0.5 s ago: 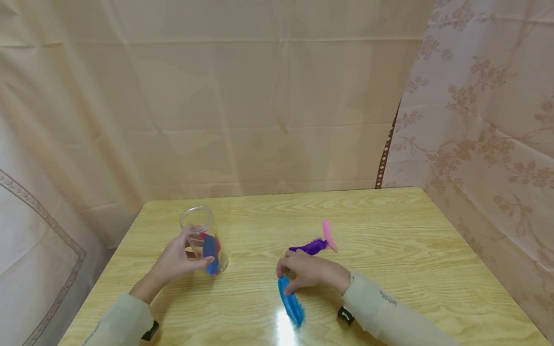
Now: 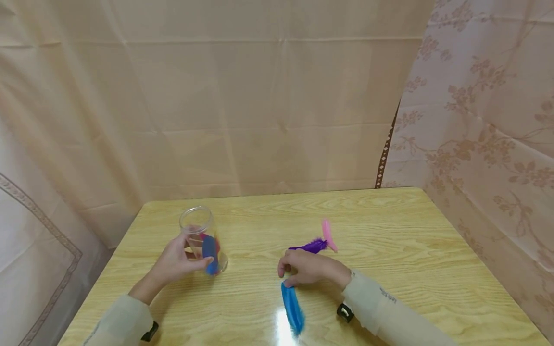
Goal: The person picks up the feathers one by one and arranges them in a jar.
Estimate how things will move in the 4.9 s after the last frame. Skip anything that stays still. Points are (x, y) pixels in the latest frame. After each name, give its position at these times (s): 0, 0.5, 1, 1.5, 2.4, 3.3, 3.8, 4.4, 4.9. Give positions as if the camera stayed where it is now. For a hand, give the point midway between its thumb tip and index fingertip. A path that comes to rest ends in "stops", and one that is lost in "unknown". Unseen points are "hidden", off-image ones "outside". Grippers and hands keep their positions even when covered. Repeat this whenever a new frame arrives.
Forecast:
light blue feather: (292, 308) (291, 308) (292, 308) (292, 309) (288, 293) (274, 275) (265, 267) (262, 259) (253, 251)
right hand: (284, 282) (287, 289) (290, 286) (283, 288) (283, 275) (268, 254) (259, 246) (255, 240) (247, 232)

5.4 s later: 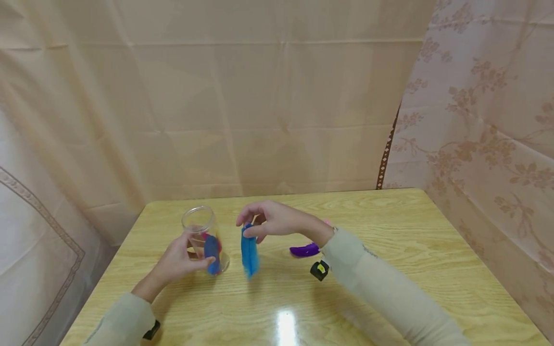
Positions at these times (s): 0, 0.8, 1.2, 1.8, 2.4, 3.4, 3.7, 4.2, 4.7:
light blue feather: (249, 251) (239, 242) (235, 241) (232, 241) (227, 235) (215, 230) (211, 230) (206, 229) (201, 222)
right hand: (242, 231) (235, 222) (231, 222) (227, 221) (222, 217) (209, 211) (205, 212) (200, 210) (198, 204)

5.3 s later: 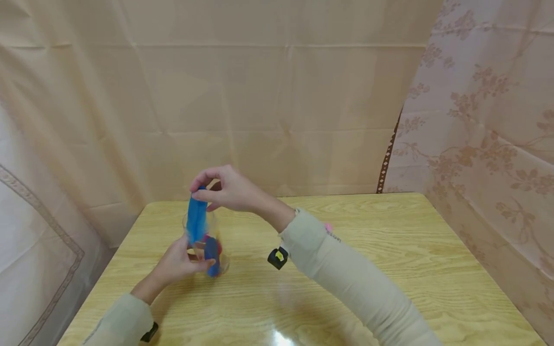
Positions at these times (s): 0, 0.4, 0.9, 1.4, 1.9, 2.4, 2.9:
light blue feather: (197, 215) (196, 211) (198, 208) (199, 214) (200, 219) (200, 225) (202, 225)
right hand: (194, 196) (193, 192) (192, 190) (193, 198) (190, 205) (188, 210) (192, 211)

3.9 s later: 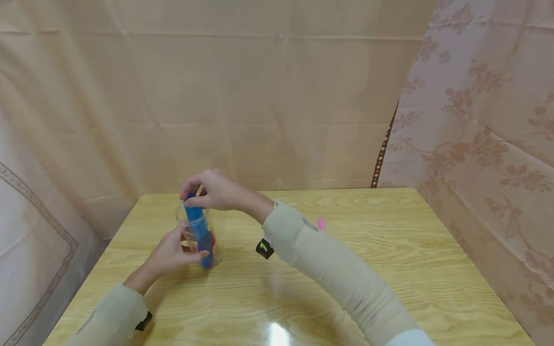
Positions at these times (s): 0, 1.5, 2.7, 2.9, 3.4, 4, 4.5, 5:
light blue feather: (197, 221) (207, 247) stops
right hand: (185, 203) (202, 198) (274, 228) (284, 235) (298, 245) (300, 246) stops

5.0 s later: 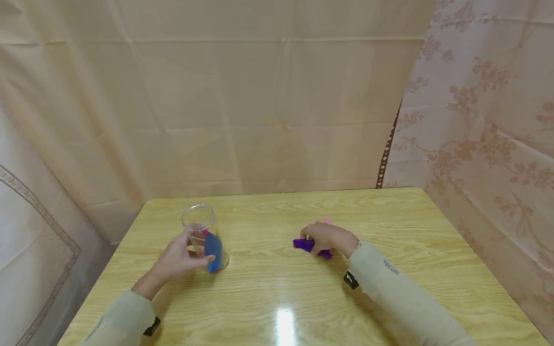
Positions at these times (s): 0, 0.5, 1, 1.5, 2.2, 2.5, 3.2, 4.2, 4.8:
purple feather: (312, 247) (311, 246) (309, 246) (298, 234) (279, 222) (272, 218) (260, 215) (246, 212) (241, 209)
right hand: (308, 250) (309, 250) (306, 248) (293, 234) (276, 220) (267, 214) (255, 210) (242, 205) (239, 201)

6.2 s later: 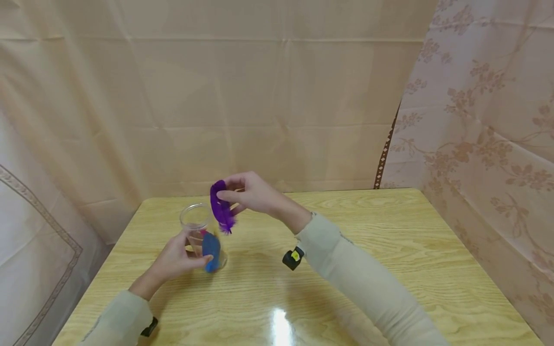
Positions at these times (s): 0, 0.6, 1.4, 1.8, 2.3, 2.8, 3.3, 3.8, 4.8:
purple feather: (221, 207) (210, 202) (194, 197) (195, 205) (194, 206) (193, 209) (193, 210) (193, 215) (205, 245)
right hand: (217, 195) (207, 190) (193, 184) (192, 194) (191, 195) stops

